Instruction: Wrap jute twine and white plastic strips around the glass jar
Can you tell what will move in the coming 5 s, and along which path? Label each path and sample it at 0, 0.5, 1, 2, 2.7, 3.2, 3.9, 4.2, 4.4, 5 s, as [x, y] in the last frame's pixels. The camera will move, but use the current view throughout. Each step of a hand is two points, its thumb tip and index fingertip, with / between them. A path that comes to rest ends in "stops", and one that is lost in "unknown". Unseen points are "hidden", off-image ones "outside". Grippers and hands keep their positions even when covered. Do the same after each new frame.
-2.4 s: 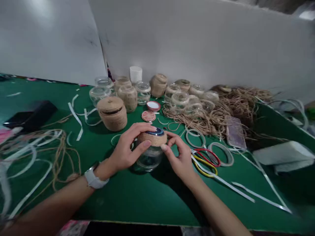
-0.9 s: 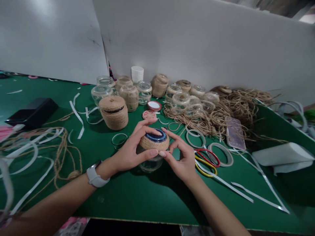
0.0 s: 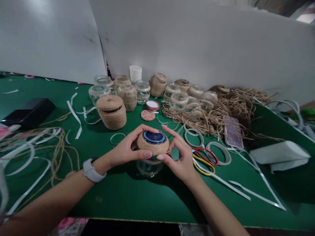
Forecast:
glass jar partly wrapped in jute twine: [152, 151] [153, 153] [151, 150] [150, 147] [148, 147] [148, 147] [148, 146] [151, 147] [151, 147] [148, 146]
left hand: [155, 156]/[157, 134] [158, 159]/[153, 124] [154, 155]/[154, 128] [153, 146]/[152, 125] [155, 149]/[154, 125] [154, 153]/[150, 115] [145, 145]/[154, 123] [153, 157]/[154, 118] [157, 152]/[152, 118] [155, 153]/[154, 124]
right hand: [157, 153]/[169, 156] [159, 155]/[171, 164] [158, 151]/[169, 156] [157, 151]/[167, 158] [158, 149]/[164, 156] [157, 152]/[164, 161] [155, 153]/[162, 160] [156, 152]/[165, 160] [158, 150]/[165, 158] [160, 148]/[162, 156]

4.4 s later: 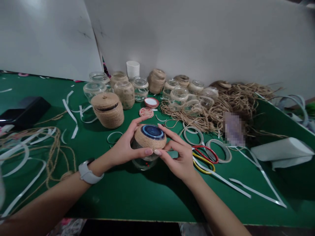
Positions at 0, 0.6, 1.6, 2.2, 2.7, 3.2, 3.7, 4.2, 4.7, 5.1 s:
glass jar partly wrapped in jute twine: [148, 146] [145, 145] [145, 145] [145, 146] [143, 146] [142, 144] [143, 145] [144, 146] [143, 146] [145, 143]
left hand: [154, 152]/[149, 117] [152, 153]/[152, 122] [144, 135]/[148, 119] [143, 133]/[149, 119] [147, 144]/[148, 118] [143, 142]/[146, 119] [147, 145]/[144, 118] [150, 146]/[147, 120] [148, 145]/[148, 123] [149, 147]/[142, 112]
right hand: [156, 149]/[163, 158] [157, 148]/[159, 155] [160, 143]/[160, 150] [160, 146]/[159, 153] [158, 144]/[158, 152] [158, 142]/[157, 150] [158, 144]/[156, 150] [160, 143]/[158, 149] [160, 145]/[158, 150] [158, 145]/[156, 152]

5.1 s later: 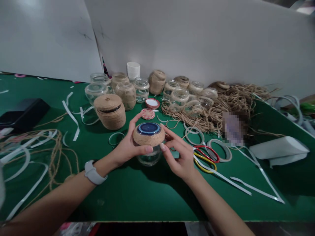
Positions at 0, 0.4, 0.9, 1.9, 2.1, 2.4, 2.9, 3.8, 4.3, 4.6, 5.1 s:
left hand: [154, 148]/[145, 113] [154, 140]/[147, 121] [156, 147]/[149, 121] [155, 144]/[150, 122] [154, 143]/[149, 121] [153, 143]/[147, 117] [156, 140]/[149, 118] [158, 144]/[150, 124] [160, 145]/[146, 120] [159, 144]/[145, 119] [156, 143]/[143, 119]
right hand: [162, 145]/[160, 152] [163, 143]/[162, 149] [161, 144]/[159, 150] [163, 145]/[162, 154] [164, 143]/[162, 149] [164, 142]/[161, 150] [166, 140]/[165, 148] [166, 143]/[165, 151] [165, 144]/[164, 153] stops

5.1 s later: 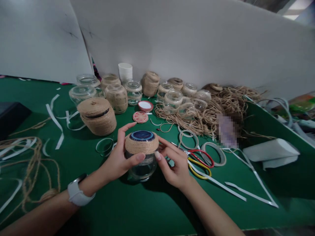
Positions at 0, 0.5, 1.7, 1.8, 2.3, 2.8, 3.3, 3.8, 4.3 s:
right hand: [158, 155]/[157, 163] [159, 153]/[158, 162] [157, 151]/[154, 161] [156, 151]/[153, 161] [155, 150]/[152, 158] [156, 151]/[152, 159] [154, 152]/[151, 158] [155, 150]/[151, 157] [155, 151]/[154, 161]

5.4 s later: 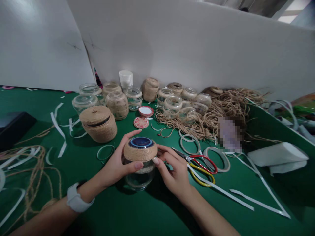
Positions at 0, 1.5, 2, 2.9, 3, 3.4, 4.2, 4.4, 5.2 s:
glass jar partly wrapped in jute twine: [140, 163] [142, 165] [142, 165] [140, 166] [139, 167] [142, 167] [142, 174] stops
left hand: [145, 164]/[140, 132] [145, 161]/[141, 143] [146, 161]/[146, 143] [144, 159]/[145, 141] [144, 158]/[144, 144] [143, 149]/[143, 142] [146, 151]/[148, 147] [142, 149]/[144, 147] [140, 150]/[145, 148]

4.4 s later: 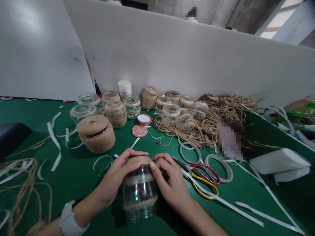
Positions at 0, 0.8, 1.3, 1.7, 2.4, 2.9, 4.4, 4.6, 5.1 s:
left hand: [141, 160]/[143, 157] [139, 161]/[144, 159] [143, 164]/[142, 166] [142, 163]/[147, 161] [139, 161]/[145, 161] [145, 166]/[147, 160] [138, 158]/[148, 157] [140, 159]/[145, 159] [141, 160]/[144, 159]
right hand: [154, 163]/[155, 176] [150, 165]/[153, 180] [147, 167]/[152, 182] [151, 165]/[154, 179] [150, 164]/[155, 180] [150, 165]/[152, 181] [154, 163]/[153, 177] [152, 164]/[153, 177] [153, 161]/[152, 173]

